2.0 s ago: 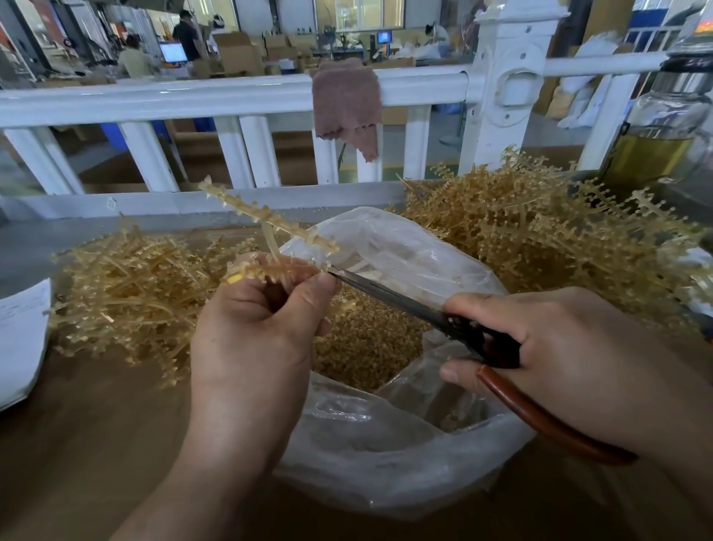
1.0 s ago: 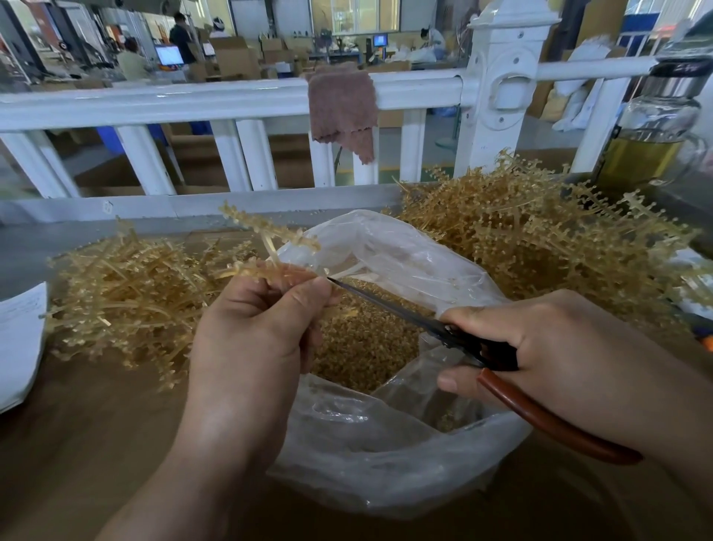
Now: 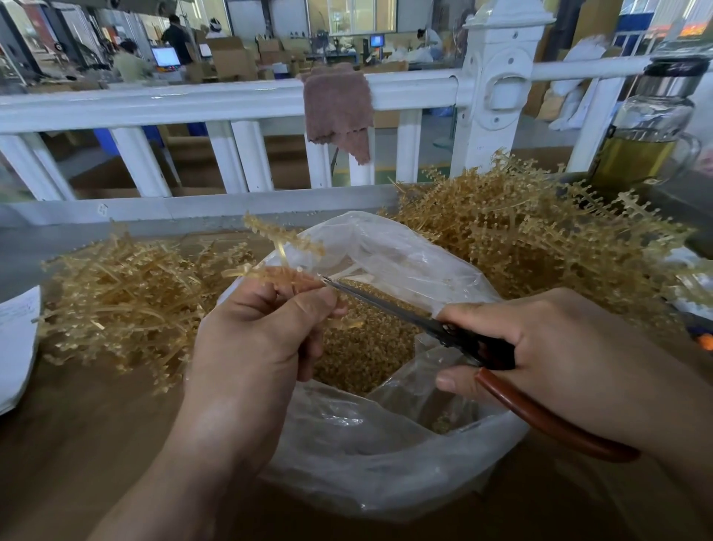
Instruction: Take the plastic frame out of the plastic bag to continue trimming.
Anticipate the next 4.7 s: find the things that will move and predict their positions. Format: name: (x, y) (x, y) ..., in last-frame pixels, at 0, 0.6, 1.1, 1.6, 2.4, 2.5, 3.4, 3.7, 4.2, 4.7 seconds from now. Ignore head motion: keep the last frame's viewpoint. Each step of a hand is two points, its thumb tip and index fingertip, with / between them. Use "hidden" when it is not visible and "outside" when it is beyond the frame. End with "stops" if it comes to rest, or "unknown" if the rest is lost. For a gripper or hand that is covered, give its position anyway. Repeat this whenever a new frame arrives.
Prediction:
amber branched plastic frame: (286, 268) (287, 267) (287, 268) (288, 266) (295, 279) (290, 275) (306, 265) (312, 264) (322, 265) (315, 266)
left hand: (342, 299)/(333, 305) (339, 299)/(330, 302) (328, 297)/(333, 304) (330, 297)/(334, 302) (328, 291)/(338, 310) (322, 281)/(348, 311) (323, 280)/(329, 317) (328, 281)/(336, 316) (338, 283)/(343, 319) (320, 281)/(327, 311)
right hand: (440, 382)/(433, 338) (441, 381)/(434, 342) (441, 383)/(434, 347) (441, 386)/(426, 335) (436, 379)/(432, 341) (434, 376)/(424, 336) (444, 382)/(426, 320) (445, 378)/(431, 326) (440, 368)/(426, 335) (436, 371)/(439, 348)

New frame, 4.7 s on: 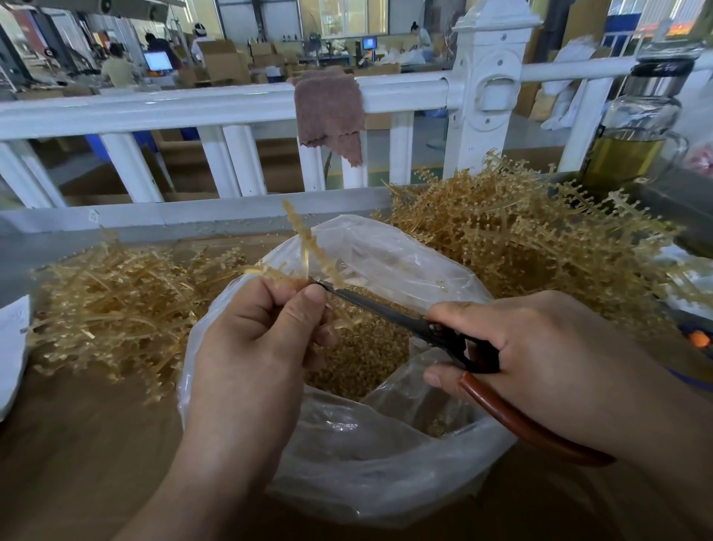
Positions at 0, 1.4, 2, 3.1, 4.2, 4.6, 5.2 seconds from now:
scissors with red-brown handles: (450, 339) (456, 345) (453, 349) (436, 345) (434, 338) (430, 342) (434, 345)
amber branched plastic frame: (306, 272) (312, 274) (313, 274) (318, 274) (316, 279) stops
left hand: (311, 287)/(319, 317) (314, 287)/(323, 320) (315, 288)/(332, 313) (308, 287)/(293, 295) (296, 281)/(290, 283) (300, 284)/(307, 287) (299, 285)/(308, 282)
right hand: (428, 376)/(431, 352) (435, 377)/(410, 324) (430, 379)/(399, 326) (398, 388)/(385, 328) (416, 376)/(396, 309) (411, 371)/(397, 322) (419, 358)/(390, 317)

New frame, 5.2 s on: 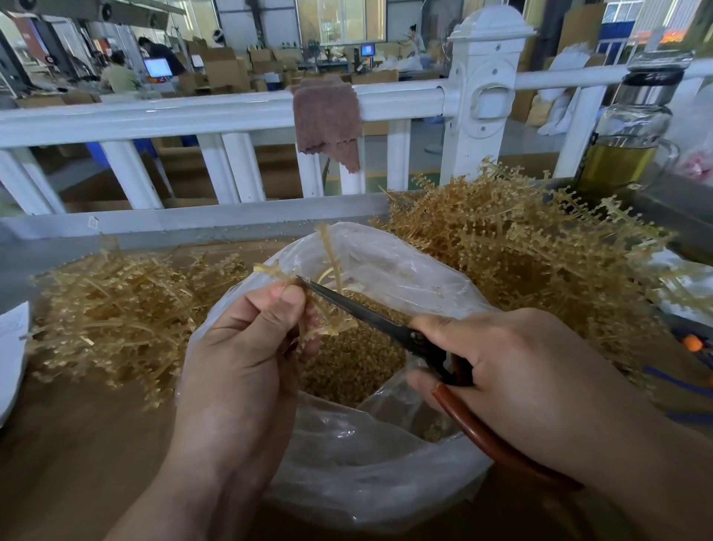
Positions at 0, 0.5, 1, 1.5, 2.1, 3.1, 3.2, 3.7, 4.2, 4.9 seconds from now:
scissors with red-brown handles: (429, 351) (431, 353) (429, 351) (430, 350) (429, 353) (433, 350) (435, 351) (437, 354) (433, 354) (437, 315)
amber branched plastic frame: (316, 290) (318, 291) (328, 294) (333, 301) (334, 306) (337, 309) (337, 309) (339, 311) (338, 309) (331, 308)
left hand: (296, 292)/(305, 290) (298, 294)/(304, 296) (312, 298)/(317, 312) (326, 294)/(317, 316) (298, 291)/(311, 320) (302, 296)/(306, 313) (303, 295)/(308, 315) (312, 290)/(313, 316) (306, 294)/(318, 314) (301, 283)/(316, 316)
right hand: (413, 365)/(386, 323) (411, 375)/(384, 322) (400, 388)/(395, 331) (410, 380)/(402, 340) (406, 380)/(398, 339) (403, 383)/(398, 335) (406, 385)/(393, 333) (415, 382)/(398, 336) (405, 387)/(406, 352) (400, 350)/(389, 298)

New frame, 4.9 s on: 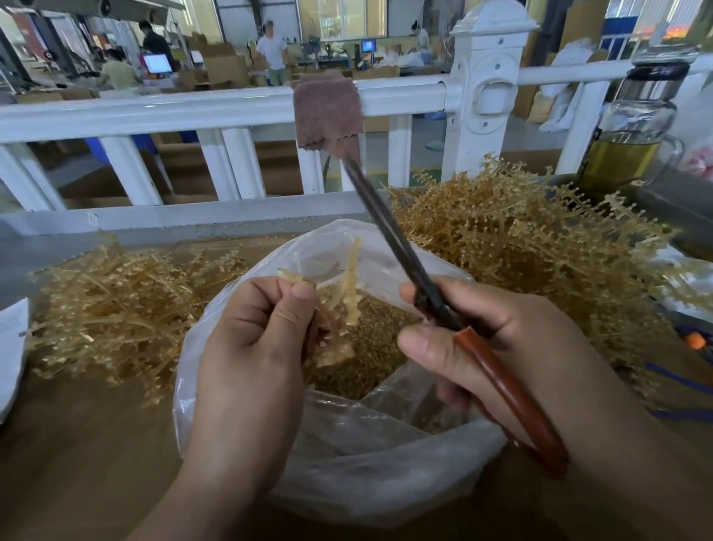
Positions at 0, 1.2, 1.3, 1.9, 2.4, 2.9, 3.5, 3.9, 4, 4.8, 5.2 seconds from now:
scissors with red-brown handles: (441, 310) (479, 286) (481, 280) (477, 284) (449, 340) (451, 346) stops
amber branched plastic frame: (333, 303) (404, 286) (398, 288) (365, 289) (289, 265) (287, 261) (295, 262) stops
left hand: (303, 279)/(317, 312) (385, 327)/(380, 346) (368, 321)/(382, 344) (339, 309)/(348, 320) (284, 283)/(274, 294) (271, 277)/(264, 289) (276, 282)/(275, 291) (278, 281)/(276, 289) (279, 278)/(278, 288) (281, 282)/(278, 294) (286, 285)/(279, 292)
right hand: (403, 346)/(392, 293) (413, 323)/(425, 276) (418, 319)/(427, 275) (429, 310)/(430, 253) (415, 393)/(400, 327) (414, 395)/(419, 351) (423, 404)/(412, 335) (427, 395)/(412, 325) (427, 396)/(405, 318) (427, 397)/(400, 336) (421, 392)/(429, 363)

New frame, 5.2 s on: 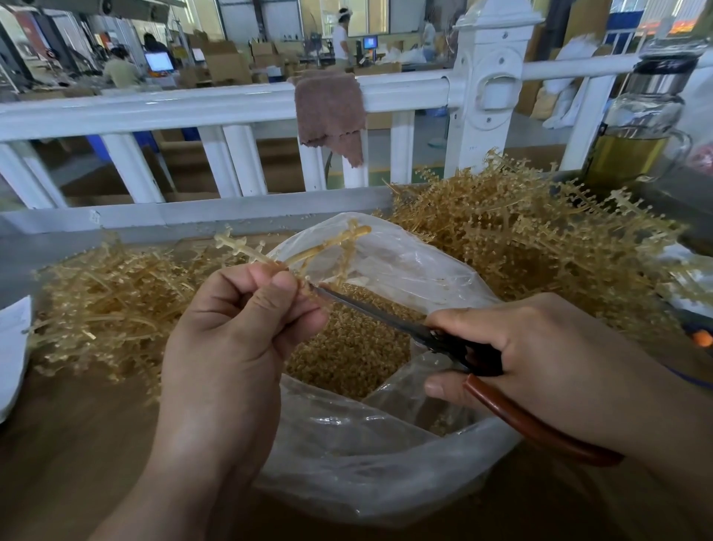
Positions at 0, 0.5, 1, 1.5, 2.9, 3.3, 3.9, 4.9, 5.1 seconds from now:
left hand: (287, 282)/(280, 289) (289, 283)/(281, 290) (289, 281)/(281, 290) (289, 281)/(278, 291) (283, 281)/(285, 291) (281, 279)/(283, 291) (282, 281)/(288, 292) (290, 280)/(290, 296) (292, 283)/(293, 298)
right hand: (424, 390)/(432, 361) (434, 384)/(411, 337) (423, 387)/(429, 354) (423, 381)/(417, 331) (416, 388)/(416, 349) (417, 391)/(416, 353) (420, 393)/(416, 348) (420, 384)/(404, 336) (421, 385)/(406, 340)

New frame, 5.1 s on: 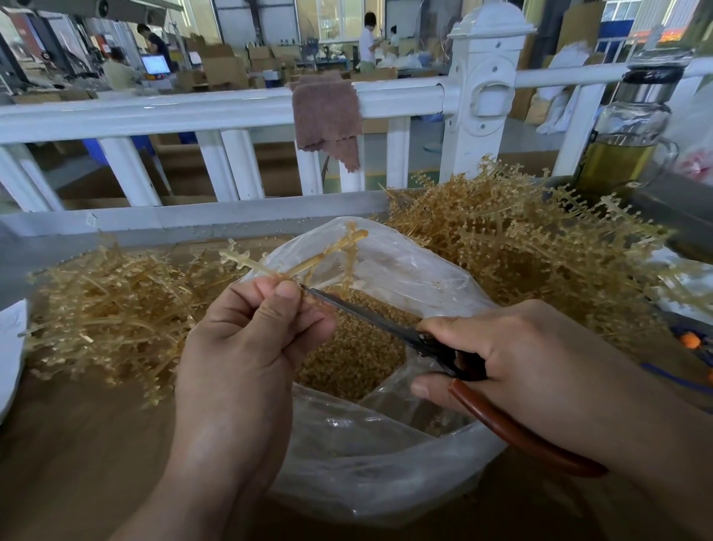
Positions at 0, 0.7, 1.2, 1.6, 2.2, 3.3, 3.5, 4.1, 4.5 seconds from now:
amber branched plastic frame: (304, 264) (308, 271) (308, 268) (313, 265) (320, 269) (322, 271) (318, 270) (321, 272) (318, 280)
left hand: (291, 286)/(292, 302) (292, 289)/(295, 292) (292, 286)/(297, 292) (291, 285)/(296, 283) (302, 290)/(303, 283) (302, 291)/(306, 286) (299, 291)/(306, 287) (302, 292)/(305, 294) (299, 291)/(301, 298)
right hand: (417, 386)/(402, 343) (408, 385)/(422, 357) (408, 391)/(407, 347) (415, 391)/(407, 332) (403, 387)/(405, 343) (409, 388)/(405, 345) (410, 387)/(408, 347) (415, 387)/(404, 349) (410, 393)/(421, 366)

